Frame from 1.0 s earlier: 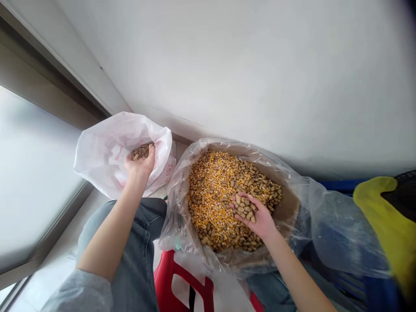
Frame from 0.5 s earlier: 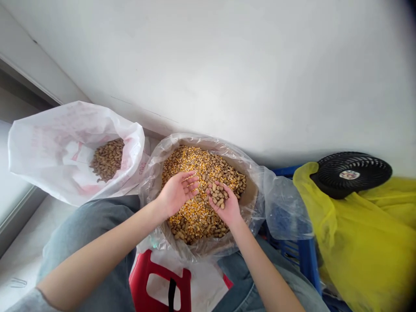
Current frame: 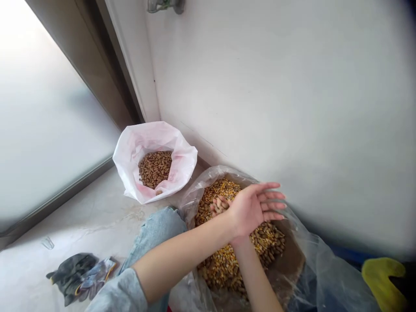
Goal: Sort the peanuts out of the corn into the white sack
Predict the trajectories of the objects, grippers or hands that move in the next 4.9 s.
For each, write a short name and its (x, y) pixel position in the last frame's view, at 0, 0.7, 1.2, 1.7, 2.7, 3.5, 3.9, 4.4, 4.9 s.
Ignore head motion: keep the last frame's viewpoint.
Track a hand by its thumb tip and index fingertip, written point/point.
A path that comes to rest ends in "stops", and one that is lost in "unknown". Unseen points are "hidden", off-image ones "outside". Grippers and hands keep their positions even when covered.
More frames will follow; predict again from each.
small black fan: (407, 290) (407, 290) (407, 290) outside outside outside outside outside outside
left hand: (266, 189)/(281, 190) (237, 171)/(241, 167) (267, 198)/(273, 193) (285, 218)/(291, 211) (274, 213)/(279, 209) (274, 214)/(277, 210) (276, 218)/(281, 216) stops
right hand: (224, 193)/(221, 191) (269, 282)/(263, 274) (260, 279)/(252, 267) outside outside outside outside outside outside

